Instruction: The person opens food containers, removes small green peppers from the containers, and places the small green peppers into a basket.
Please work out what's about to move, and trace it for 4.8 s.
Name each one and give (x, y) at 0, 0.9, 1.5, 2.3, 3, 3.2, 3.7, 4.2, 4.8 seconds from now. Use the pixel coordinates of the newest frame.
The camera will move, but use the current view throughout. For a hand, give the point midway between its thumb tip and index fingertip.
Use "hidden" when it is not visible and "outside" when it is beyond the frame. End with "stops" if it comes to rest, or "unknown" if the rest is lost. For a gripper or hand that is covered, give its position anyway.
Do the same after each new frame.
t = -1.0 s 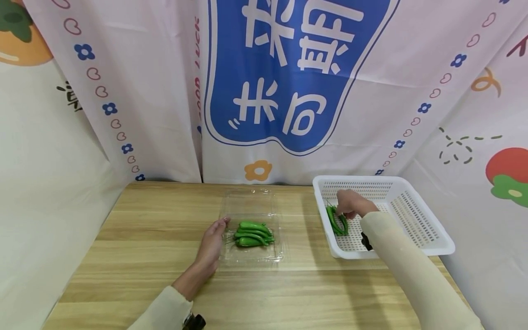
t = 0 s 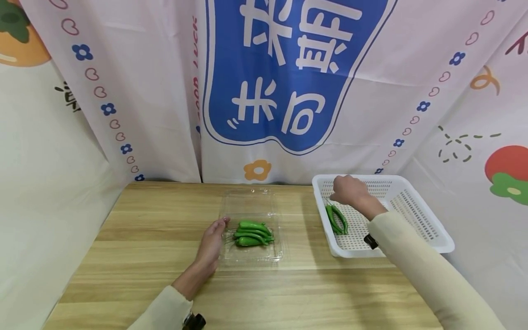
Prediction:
right hand: (328, 197) (316, 190) (296, 202) (271, 217) (254, 232) (251, 235) (247, 243) (247, 246) (249, 248)

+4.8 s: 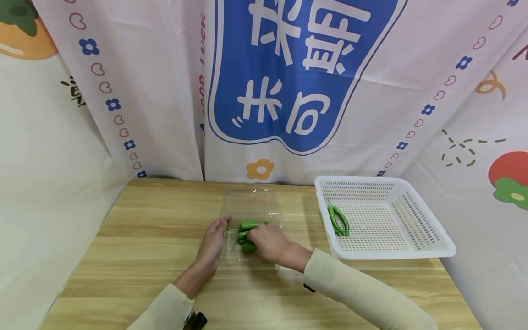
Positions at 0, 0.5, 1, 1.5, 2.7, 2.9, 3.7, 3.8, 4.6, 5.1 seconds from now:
small green pepper: (249, 247) (247, 245) (247, 239) (247, 235) (256, 223) (261, 218) (288, 199) (292, 198) (325, 190) (339, 185)
right hand: (251, 247) (248, 247) (245, 244) (244, 241) (249, 229) (254, 224) (282, 207) (286, 206) (318, 196) (331, 191)

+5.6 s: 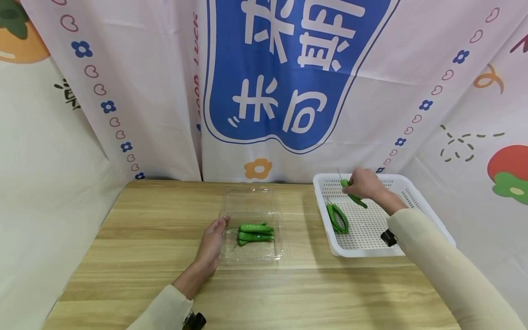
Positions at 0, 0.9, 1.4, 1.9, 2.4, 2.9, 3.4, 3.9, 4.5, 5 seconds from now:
small green pepper: (353, 195) (356, 206) (357, 205) (356, 211) (354, 218) (351, 219) stops
right hand: (341, 192) (343, 202) (344, 201) (343, 208) (340, 214) (339, 216) (338, 214) (337, 206) (331, 194) (312, 188)

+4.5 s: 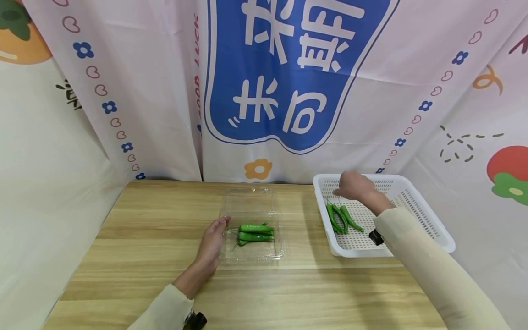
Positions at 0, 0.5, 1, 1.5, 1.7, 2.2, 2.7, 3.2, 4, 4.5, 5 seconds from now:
right hand: (331, 194) (312, 188) (295, 198) (274, 207) (267, 211) (258, 218) (252, 225) (250, 231) stops

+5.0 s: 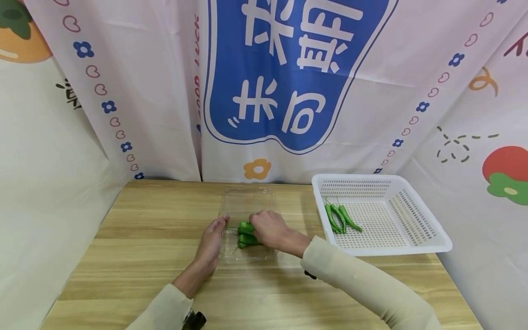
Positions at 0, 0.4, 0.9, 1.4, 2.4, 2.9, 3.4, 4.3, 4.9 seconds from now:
small green pepper: (248, 226) (248, 225) (248, 221) (253, 217) (281, 203) (304, 200) (326, 196) (347, 191) (353, 193)
right hand: (248, 229) (247, 228) (247, 226) (251, 222) (278, 210) (300, 205) (320, 202) (341, 199) (348, 201)

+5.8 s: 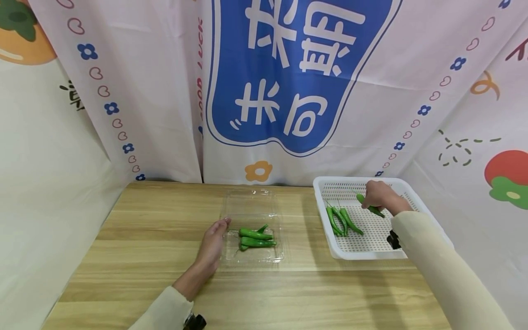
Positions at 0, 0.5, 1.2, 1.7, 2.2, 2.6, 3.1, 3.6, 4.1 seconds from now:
small green pepper: (370, 206) (367, 211) (362, 217) (355, 221) stops
right hand: (356, 203) (354, 209) (351, 214) (349, 219) (345, 212) (341, 206) (321, 195) (301, 196) (277, 205)

